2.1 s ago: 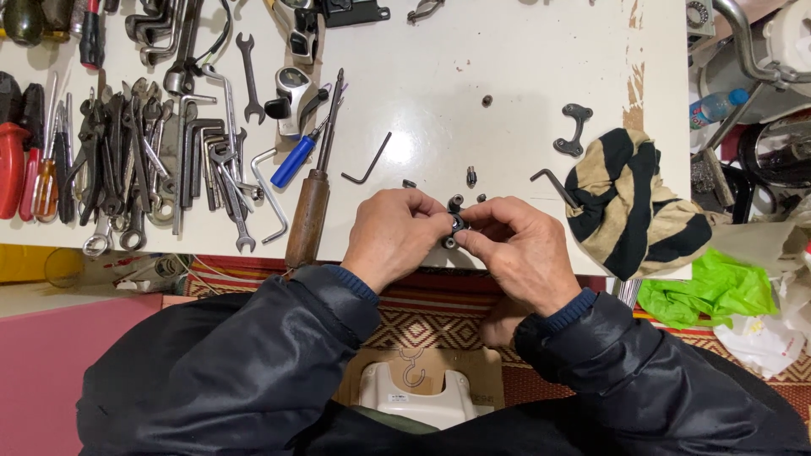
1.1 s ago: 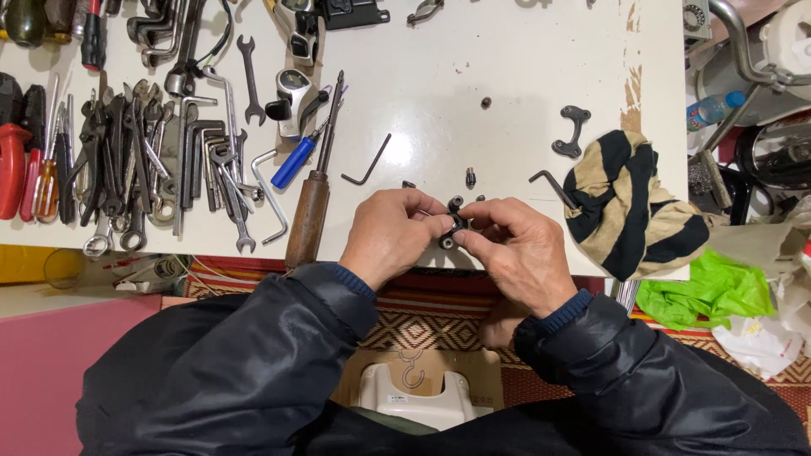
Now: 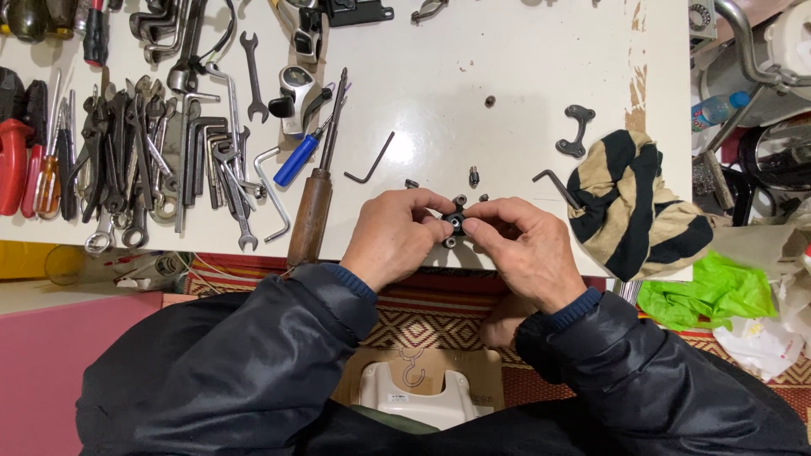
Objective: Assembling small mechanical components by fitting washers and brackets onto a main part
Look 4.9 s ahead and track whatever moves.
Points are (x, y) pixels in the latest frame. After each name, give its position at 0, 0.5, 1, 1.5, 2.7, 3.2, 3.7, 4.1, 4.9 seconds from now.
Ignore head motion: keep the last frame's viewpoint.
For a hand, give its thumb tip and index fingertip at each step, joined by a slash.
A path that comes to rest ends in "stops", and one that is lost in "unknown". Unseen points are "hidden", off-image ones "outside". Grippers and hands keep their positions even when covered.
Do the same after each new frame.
left hand: (444, 228)/(448, 211) (442, 225)/(452, 206) (447, 227)/(458, 212) (447, 230)/(457, 213) (447, 228)/(451, 213) (431, 228)/(437, 202) (415, 206)/(414, 194) (411, 207)/(410, 190) (410, 213)/(392, 213)
right hand: (469, 219)/(468, 212) (467, 220)/(466, 215) (464, 221)/(467, 215) (463, 220)/(465, 216) (467, 218)/(469, 215) (503, 199)/(498, 189) (602, 145)/(605, 150) (557, 149)/(583, 132) (555, 140)/(571, 125)

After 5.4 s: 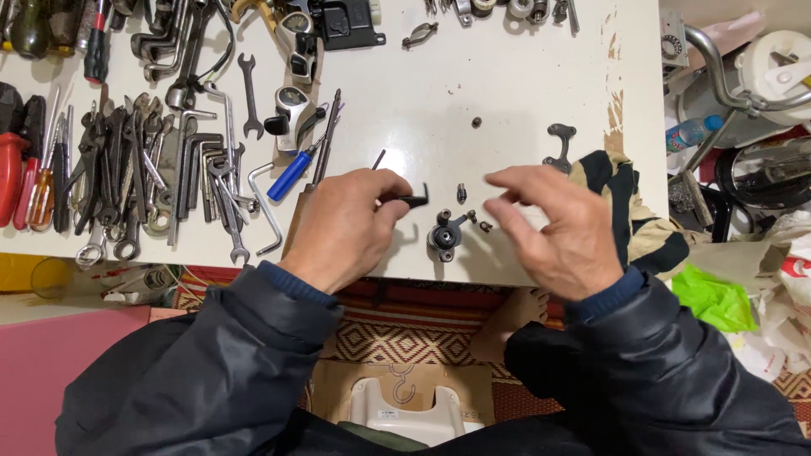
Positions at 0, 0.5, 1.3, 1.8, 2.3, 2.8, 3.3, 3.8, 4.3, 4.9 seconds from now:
black lever arm bracket: (412, 199) (454, 232) (470, 237) (488, 232) (478, 237) (474, 236) (472, 236) (463, 231) (457, 235) (456, 235)
left hand: (402, 200)/(408, 193) (441, 232)/(452, 218) (443, 219)/(451, 213) (444, 267)/(444, 197) (441, 266)/(443, 199) (450, 275)/(442, 204) (439, 229)/(428, 213) (442, 216)/(431, 212) (445, 219)/(437, 217) (444, 222)/(442, 221)
right hand: (485, 200)/(482, 179) (458, 242)/(456, 225) (486, 243)/(474, 237) (494, 241)/(491, 226) (482, 245)/(481, 231) (486, 245)/(478, 234) (486, 243)/(479, 232) (474, 243)/(483, 220) (467, 244)/(474, 222) (467, 243)/(473, 225)

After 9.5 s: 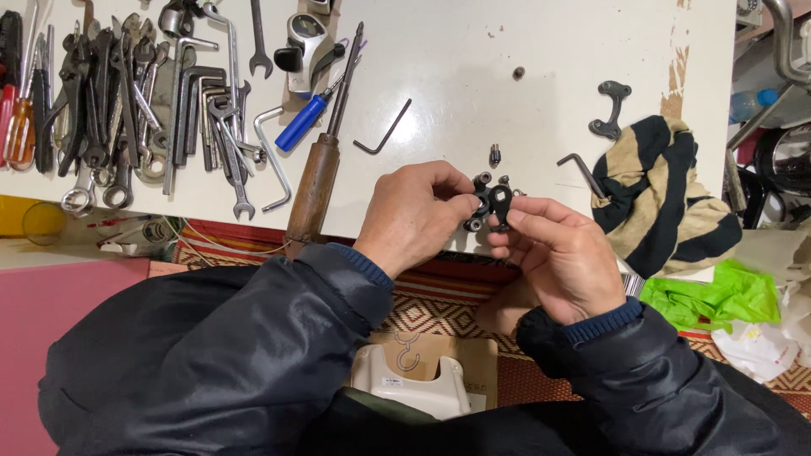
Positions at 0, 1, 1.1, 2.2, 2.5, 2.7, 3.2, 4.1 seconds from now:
right hand: (510, 216)/(504, 205) (496, 221)/(505, 200) stops

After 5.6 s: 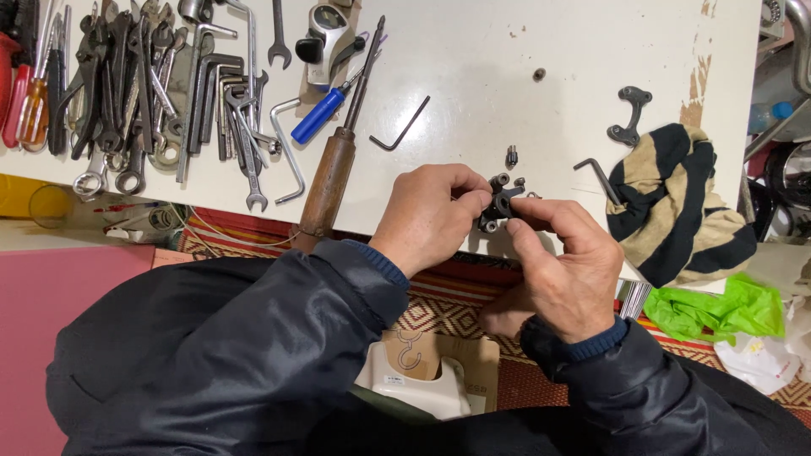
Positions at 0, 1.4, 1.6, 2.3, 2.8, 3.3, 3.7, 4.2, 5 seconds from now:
black brake caliper body: (495, 203) (540, 174) (555, 173) (558, 193) (558, 195) (556, 193) (556, 192) (553, 194) (485, 202)
black lever arm bracket: (507, 206) (600, 184) (601, 188) (610, 191) (602, 193) (599, 192) (595, 193) (588, 196) (502, 208)
round black washer: hidden (543, 173) (562, 172) (572, 191) (574, 193) (572, 190) (572, 191) hidden hidden
left hand: (481, 192)/(484, 188) (550, 225)/(547, 132) (559, 225)/(560, 129) (569, 243)/(573, 150) (575, 244)/(578, 155) (574, 242)/(574, 153) (575, 241)/(571, 149) (565, 243)/(566, 151) (486, 242)/(488, 173)
right hand: (514, 220)/(517, 198) (622, 202)/(607, 179) (622, 206)/(609, 182) (631, 210)/(631, 181) (620, 214)/(620, 185) (615, 214)/(620, 185) (610, 215)/(619, 188) (605, 216)/(609, 189) (515, 215)/(511, 197)

